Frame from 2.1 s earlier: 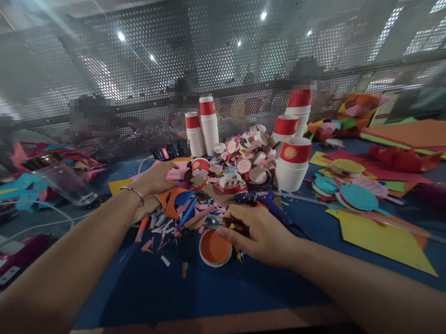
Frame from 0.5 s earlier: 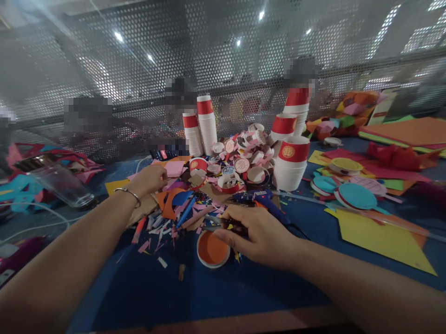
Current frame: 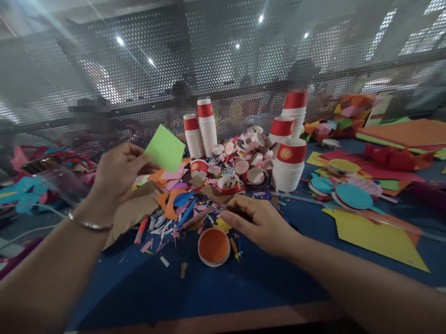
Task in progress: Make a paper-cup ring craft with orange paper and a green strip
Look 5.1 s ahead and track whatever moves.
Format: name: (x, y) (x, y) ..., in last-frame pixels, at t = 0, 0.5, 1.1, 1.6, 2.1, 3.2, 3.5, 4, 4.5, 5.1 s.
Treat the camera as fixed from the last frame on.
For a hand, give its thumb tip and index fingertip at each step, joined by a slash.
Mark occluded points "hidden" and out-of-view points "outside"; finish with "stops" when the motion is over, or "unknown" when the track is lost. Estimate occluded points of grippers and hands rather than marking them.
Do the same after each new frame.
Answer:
green paper sheet: (165, 148) (212, 191) (194, 197) (184, 197) (189, 200) (190, 202) (190, 204) (192, 205) (194, 209) (197, 212)
small dark scissors: (237, 208) (239, 194) (228, 197) (222, 201) (220, 203) stops
left hand: (157, 153)/(148, 157) (210, 212)/(197, 213) (205, 197)/(204, 190) (197, 194)/(196, 184) (202, 199)/(200, 186) (204, 200)/(202, 190) (206, 201)/(202, 190) (210, 204)/(204, 193) (212, 207)/(206, 193) (216, 211)/(212, 200)
right hand: (218, 215)/(230, 221) (223, 198)/(229, 199) (222, 199)/(231, 209) (219, 203)/(230, 219) (219, 204)/(235, 221) (220, 204)/(234, 222) stops

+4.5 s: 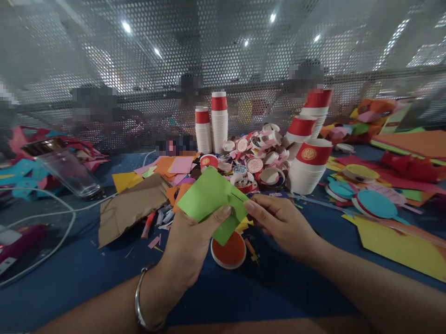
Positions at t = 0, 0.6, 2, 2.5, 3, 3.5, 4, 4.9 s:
green paper sheet: (213, 203) (217, 208) (226, 215) (228, 219) (233, 221) (236, 224) (238, 227) (193, 208)
left hand: (235, 202)/(226, 188) (239, 207)/(231, 196) (247, 216)/(238, 198) (253, 220)/(239, 196) (255, 223)/(242, 199) (261, 228)/(245, 204) (262, 230)/(244, 202) unknown

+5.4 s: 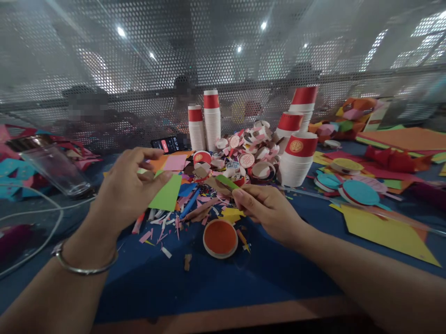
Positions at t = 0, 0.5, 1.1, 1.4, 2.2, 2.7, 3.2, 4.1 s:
narrow green paper strip: (227, 183) (221, 190) (219, 190) (221, 188) (211, 183) (228, 215) (233, 221) (202, 224)
left hand: (174, 172)/(165, 158) (214, 187)/(215, 188) (217, 191)/(218, 188) (212, 183)/(209, 185) (197, 174)/(195, 176) (231, 200)/(215, 198) (241, 214)/(225, 203) (224, 200)/(215, 202)
right hand: (233, 190)/(245, 211) (225, 199)/(240, 219) (225, 201)/(234, 219) (224, 201)/(239, 220) (224, 201)/(239, 218) (228, 194)/(241, 212) (226, 198)/(240, 217) (231, 193)/(245, 214)

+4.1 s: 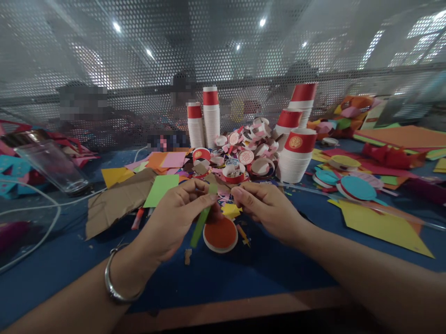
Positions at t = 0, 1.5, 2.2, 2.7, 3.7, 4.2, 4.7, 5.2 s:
narrow green paper strip: (202, 218) hidden (179, 175) (185, 180) (171, 187) (197, 190) (209, 186) (206, 204)
pink pen: (202, 204) (202, 204) (202, 204) (202, 204) (200, 170) (223, 172) (241, 168) (234, 176)
small dark scissors: hidden (239, 196) (255, 222) (251, 218) stops
left hand: (224, 194)/(215, 197) (195, 181)/(192, 188) (193, 177)/(193, 178) (200, 178)/(188, 190) (175, 167)/(183, 168) (204, 181)/(211, 201) (180, 178)/(187, 169) (216, 191)/(210, 198)
right hand: (231, 187)/(245, 209) (238, 197)/(255, 209) (257, 228)/(267, 226) (260, 199)/(261, 206) (211, 186)/(195, 183) (221, 176)/(216, 165) (221, 169)/(227, 165) (213, 183)/(218, 176)

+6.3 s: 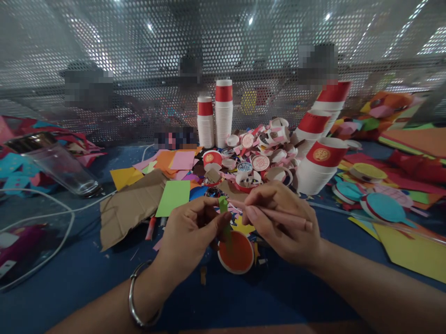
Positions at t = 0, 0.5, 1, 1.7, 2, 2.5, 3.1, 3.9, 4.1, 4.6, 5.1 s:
narrow green paper strip: (226, 225) (228, 231) (229, 234) stops
pink pen: (275, 216) (274, 222) (271, 224) (269, 225) (269, 225) (272, 225) (270, 222) stops
right hand: (246, 207)/(247, 206) (243, 214)/(245, 215) (242, 216)/(244, 217) (243, 217)/(241, 218) (242, 216)/(240, 218) (246, 216)/(243, 218) stops

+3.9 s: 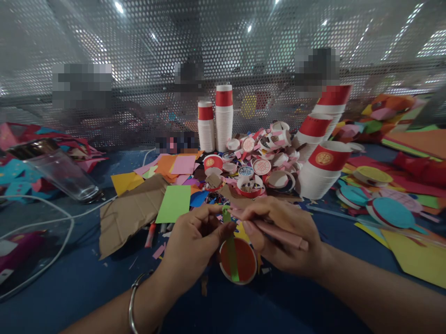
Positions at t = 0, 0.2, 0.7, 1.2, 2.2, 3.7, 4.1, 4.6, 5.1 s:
narrow green paper strip: (231, 244) (231, 244) (230, 243) (230, 243) (230, 243) (228, 242) (215, 222) (207, 209) (213, 212)
pink pen: (272, 230) (271, 230) (273, 231) (273, 230) (272, 229) (281, 227) (262, 215) (238, 233) (216, 249)
left hand: (239, 227)/(230, 215) (240, 228)/(232, 217) (240, 224)/(230, 216) (238, 220)/(228, 216) (239, 221)/(230, 217) (236, 219)/(226, 213) (226, 205)/(211, 209) (215, 196)/(200, 194) (220, 198)/(200, 192)
right hand: (247, 223)/(245, 227) (246, 224)/(244, 227) (246, 222)/(245, 226) (246, 224)/(246, 225) (247, 221)/(245, 222) (253, 216)/(253, 221) (246, 212)/(242, 208) (235, 219)/(225, 217) (231, 218)/(223, 215)

